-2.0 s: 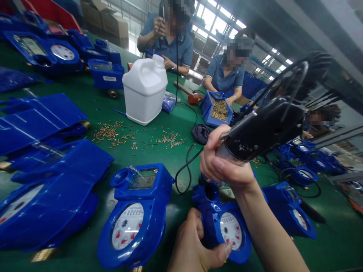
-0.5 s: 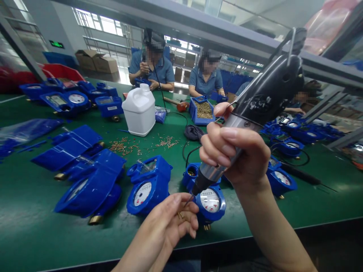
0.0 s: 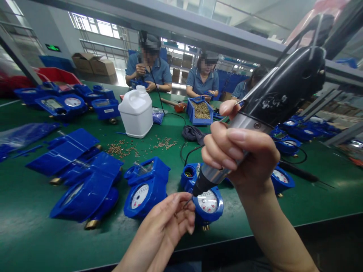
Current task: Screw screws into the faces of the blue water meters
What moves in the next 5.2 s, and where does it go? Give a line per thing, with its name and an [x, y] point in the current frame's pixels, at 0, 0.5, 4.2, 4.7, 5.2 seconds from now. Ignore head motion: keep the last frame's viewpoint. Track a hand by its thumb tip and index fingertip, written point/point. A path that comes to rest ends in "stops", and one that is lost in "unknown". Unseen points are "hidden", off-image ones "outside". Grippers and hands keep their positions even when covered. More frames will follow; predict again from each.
black and silver electric screwdriver: [261, 113] [286, 108] [259, 108] [173, 144] [172, 150]
blue water meter: [203, 195] [203, 195] hidden [192, 184] [192, 184]
left hand: [182, 196]/[190, 195] [192, 200]/[193, 210] unknown
right hand: [236, 132]/[240, 116] [259, 122]/[260, 105] [237, 127]/[232, 113] [162, 145]/[163, 144] [168, 154]/[168, 150]

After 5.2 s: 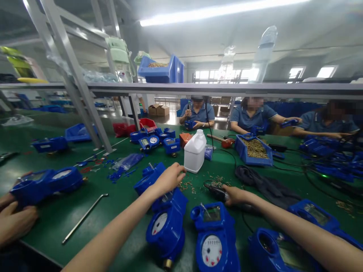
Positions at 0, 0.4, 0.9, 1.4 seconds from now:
black and silver electric screwdriver: [230, 197] [233, 207] [230, 202] [230, 202]
blue water meter: [214, 238] [214, 238] [214, 246] [214, 245]
blue water meter: [149, 180] [149, 180] [142, 184] [140, 169]
left hand: [187, 175]/[186, 174] [146, 185]/[136, 179] [148, 192]/[134, 186] [145, 179]/[133, 168]
right hand: [224, 200]/[222, 194] [226, 200]/[223, 191] [215, 258]/[204, 229] [218, 250]/[229, 226]

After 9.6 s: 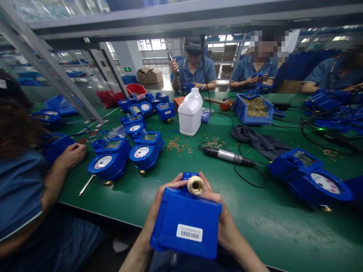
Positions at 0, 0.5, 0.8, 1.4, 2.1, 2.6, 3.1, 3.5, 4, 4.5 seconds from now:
blue water meter: [187, 219] [169, 201] [142, 205] [123, 195] [133, 184] [142, 175] stops
blue water meter: [146, 150] [146, 150] [146, 150] [146, 148] [151, 141] stops
blue water meter: [309, 180] [309, 180] [309, 180] [309, 180] [309, 180] [309, 180] [340, 195] [342, 211] [239, 208] [203, 201]
blue water meter: hidden hidden hidden hidden outside outside outside outside [342, 236] [245, 201]
right hand: [193, 218]/[198, 196] [173, 224]/[182, 182] [144, 215]/[153, 181] [148, 143]/[149, 144] [161, 138]/[162, 136] outside/[358, 170] [346, 211]/[330, 197] outside outside [270, 205]/[269, 194]

